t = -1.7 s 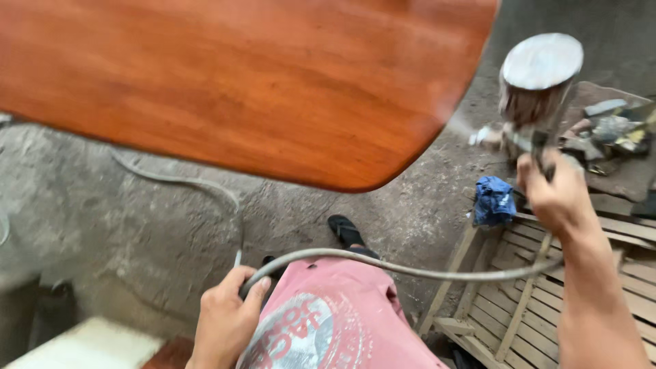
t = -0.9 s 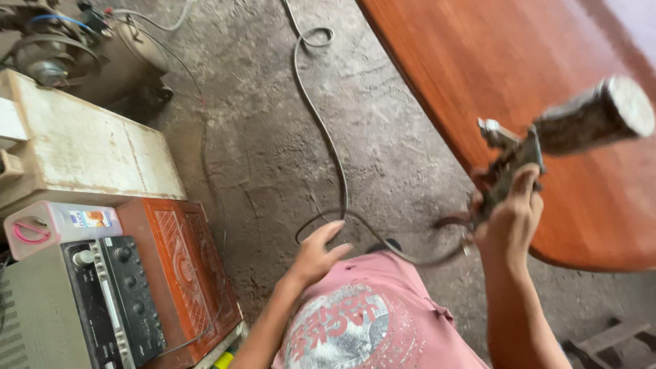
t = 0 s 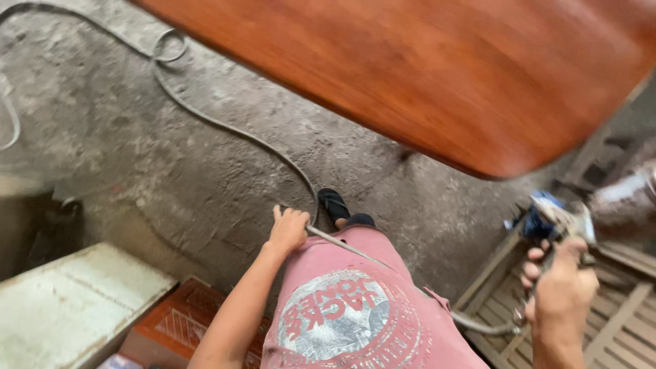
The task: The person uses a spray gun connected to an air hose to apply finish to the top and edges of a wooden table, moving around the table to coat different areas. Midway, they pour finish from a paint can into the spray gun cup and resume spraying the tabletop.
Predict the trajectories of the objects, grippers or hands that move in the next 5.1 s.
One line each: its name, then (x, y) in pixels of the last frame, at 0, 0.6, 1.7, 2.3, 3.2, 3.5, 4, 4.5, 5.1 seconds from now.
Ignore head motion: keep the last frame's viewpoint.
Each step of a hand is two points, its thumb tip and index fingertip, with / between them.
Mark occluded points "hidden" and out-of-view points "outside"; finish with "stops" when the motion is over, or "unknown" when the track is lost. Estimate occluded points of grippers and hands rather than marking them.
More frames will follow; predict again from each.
metal spray gun with paint cup: (579, 220) (234, 89) outside outside outside outside outside outside outside
grey air hose: (302, 179) (241, 210) outside outside outside outside outside outside outside
left hand: (300, 228)/(305, 224) (234, 275)/(218, 271) (60, 240)/(40, 236) outside outside outside outside outside outside
right hand: (582, 235)/(544, 246) (249, 78)/(247, 92) outside outside outside outside outside outside outside

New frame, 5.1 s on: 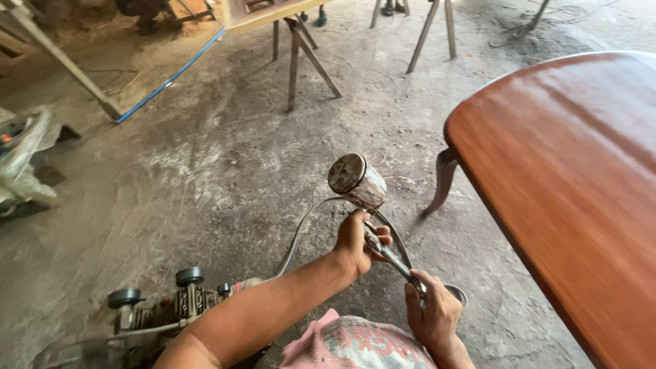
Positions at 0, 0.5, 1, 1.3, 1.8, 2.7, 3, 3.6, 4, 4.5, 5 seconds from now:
metal spray gun with paint cup: (365, 205) (379, 212) (384, 216) (366, 231) (442, 328) outside outside outside outside outside outside
grey air hose: (395, 234) (425, 289) (426, 314) outside stops
left hand: (366, 215)/(375, 219) (387, 229)/(388, 232) (388, 233)/(387, 231) (365, 245)/(367, 241) (426, 332)/(431, 324) outside outside outside outside outside outside
right hand: (409, 282)/(417, 268) (466, 312)/(473, 311) outside outside outside outside outside outside outside outside outside

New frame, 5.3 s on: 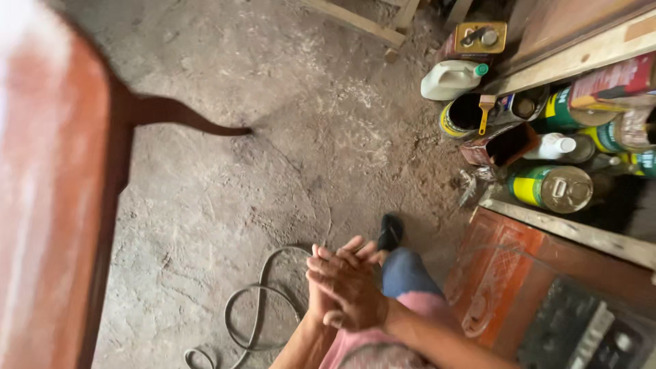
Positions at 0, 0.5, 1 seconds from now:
left hand: (313, 247)/(345, 240) (209, 352)/outside (252, 259)/(260, 250)
right hand: (323, 318)/(312, 271) (312, 310)/(314, 306) (360, 237)/(360, 228)

